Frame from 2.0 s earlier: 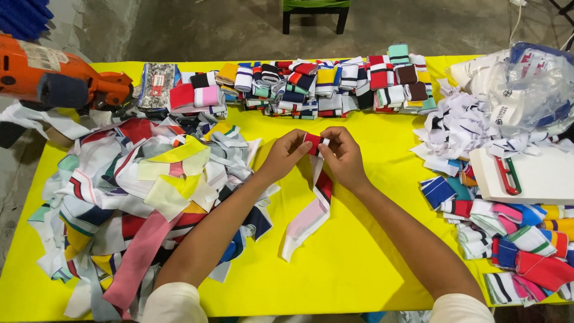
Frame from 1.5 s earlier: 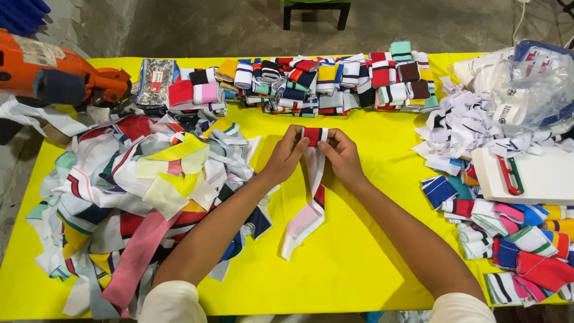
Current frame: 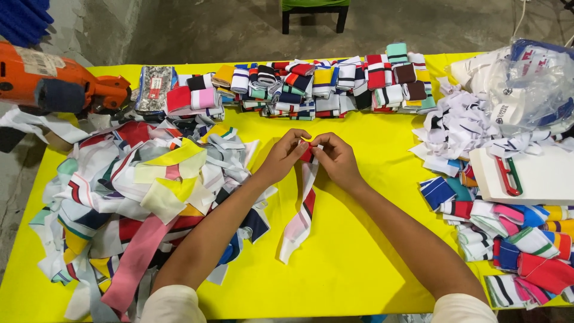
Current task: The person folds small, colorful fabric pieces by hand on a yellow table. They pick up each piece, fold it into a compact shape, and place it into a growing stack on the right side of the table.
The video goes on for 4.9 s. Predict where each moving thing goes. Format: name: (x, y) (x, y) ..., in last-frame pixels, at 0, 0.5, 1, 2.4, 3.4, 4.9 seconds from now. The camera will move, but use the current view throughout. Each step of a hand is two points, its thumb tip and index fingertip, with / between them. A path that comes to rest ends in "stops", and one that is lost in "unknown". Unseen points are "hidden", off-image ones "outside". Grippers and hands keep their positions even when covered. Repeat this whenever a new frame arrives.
red, pink and white fabric strip: (309, 169) (306, 168) (306, 168) (309, 163) (308, 169) (268, 145)
left hand: (303, 142)/(310, 137) (304, 143)/(310, 142) (303, 143)/(309, 144) (302, 145)/(305, 138) (296, 142)/(309, 141) (249, 114)/(247, 108)
right hand: (314, 150)/(310, 144) (315, 146)/(312, 144) (313, 148)/(308, 150) (319, 145)/(316, 139) (316, 147)/(314, 142) (280, 205)/(273, 207)

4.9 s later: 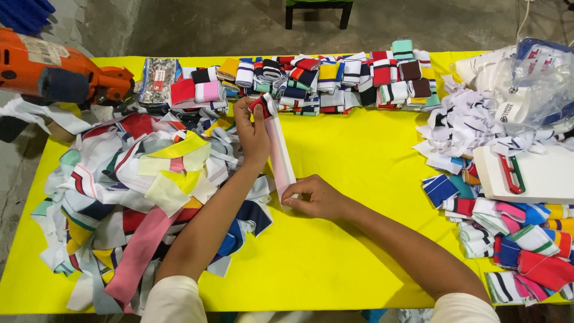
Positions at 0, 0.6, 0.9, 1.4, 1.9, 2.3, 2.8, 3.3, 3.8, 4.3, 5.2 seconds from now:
red, pink and white fabric strip: (274, 139) (271, 138) (270, 138) (282, 136) (312, 144) (317, 140) (316, 143) (324, 135) (325, 135) (320, 142) (320, 137)
left hand: (254, 108)/(252, 102) (255, 110)/(255, 104) (260, 108)/(254, 103) (265, 112)/(264, 105) (308, 139)/(309, 131) (304, 138)/(310, 129) (308, 144)/(312, 138) (317, 146)/(319, 123) (314, 141)/(316, 119) (307, 138)/(314, 137) (311, 143)/(312, 134)
right hand: (284, 199)/(277, 202) (269, 250)/(267, 257) (271, 265)/(272, 271) (287, 198)/(288, 203) (324, 145)/(317, 134) (325, 141)/(324, 136) (318, 148)/(317, 143) (328, 136)/(328, 133) (330, 136)/(330, 133) (326, 142)/(326, 135) (325, 145)/(324, 137)

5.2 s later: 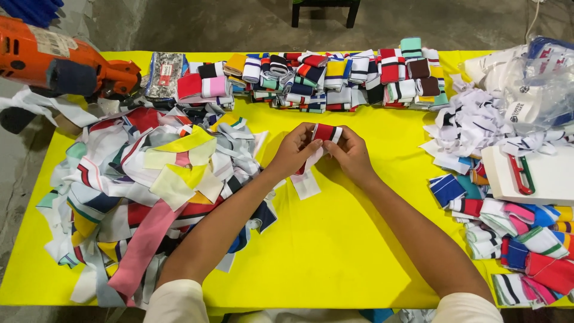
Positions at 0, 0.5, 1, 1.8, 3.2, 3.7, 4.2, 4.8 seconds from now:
red, pink and white fabric strip: (325, 135) (319, 146) (319, 146) (321, 140) (319, 140) (320, 137) (313, 144) (318, 141)
left hand: (315, 141)/(317, 131) (306, 139)/(318, 134) (315, 139)/(321, 137) (316, 139)/(318, 133) (310, 140)/(315, 132) (314, 140)/(317, 132) (301, 143)/(314, 134) (317, 141)/(319, 136)
right hand: (329, 143)/(328, 134) (334, 146)/(324, 135) (328, 143)/(327, 137) (326, 145)/(319, 142) (323, 150)/(319, 141) (326, 146)/(322, 138) (331, 143)/(325, 136) (329, 140)/(331, 128)

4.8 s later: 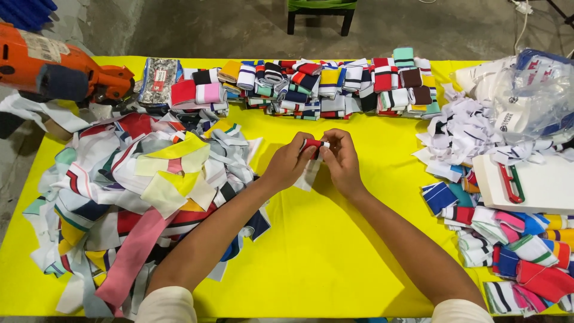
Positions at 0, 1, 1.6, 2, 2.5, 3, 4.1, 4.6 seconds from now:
left hand: (312, 148)/(314, 143) (308, 144)/(309, 137) (307, 146)/(310, 135) (298, 135)/(308, 124) (304, 137)/(310, 134) (313, 145)/(312, 132) (312, 145)/(313, 140) (311, 147)/(313, 144)

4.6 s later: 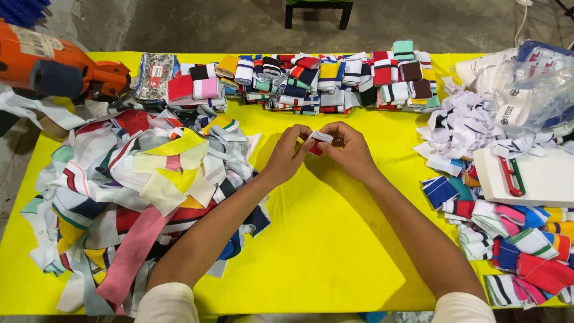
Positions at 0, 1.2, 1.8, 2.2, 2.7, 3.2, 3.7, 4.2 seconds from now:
red, pink and white fabric strip: (319, 142) (316, 142) (343, 123) (445, 46) (434, 47) (424, 55) stops
left hand: (311, 141)/(313, 139) (312, 147)/(314, 139) (313, 146)/(314, 136) (317, 148)/(318, 138) (318, 152)/(321, 143) stops
right hand: (320, 147)/(321, 133) (321, 147)/(316, 138) (350, 128)/(350, 114) (445, 49)/(450, 38) (436, 48)/(441, 41) (433, 59)/(431, 51) (421, 50)/(424, 46) (434, 50)/(430, 50)

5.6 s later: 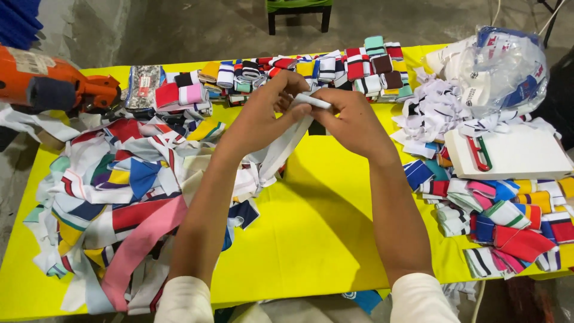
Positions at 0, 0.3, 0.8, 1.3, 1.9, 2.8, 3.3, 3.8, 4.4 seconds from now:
black, gray and white fabric strip: (287, 139) (333, 101) (376, 90) (350, 76) (306, 156) (338, 142) (330, 142) (309, 112) (325, 128)
bunch of yellow, cream and white fabric scraps: (240, 178) (240, 178) (240, 178) (240, 178) (240, 178) (136, 148) (152, 160) stops
left hand: (306, 111)/(309, 87) (300, 135)/(293, 132) (266, 138)/(266, 132) (207, 74)/(213, 71) (305, 138)/(306, 136) (122, 145)/(132, 125) (298, 163)/(294, 96) (286, 113)/(308, 92) (323, 144)/(330, 112)
right hand: (310, 108)/(299, 105) (390, 65)/(383, 56) (501, 54)/(506, 36) (482, 44)/(484, 49) (311, 150)/(302, 103) (363, 95)/(370, 75) (338, 116)/(363, 114) (383, 135)/(389, 136) (349, 113)/(349, 97)

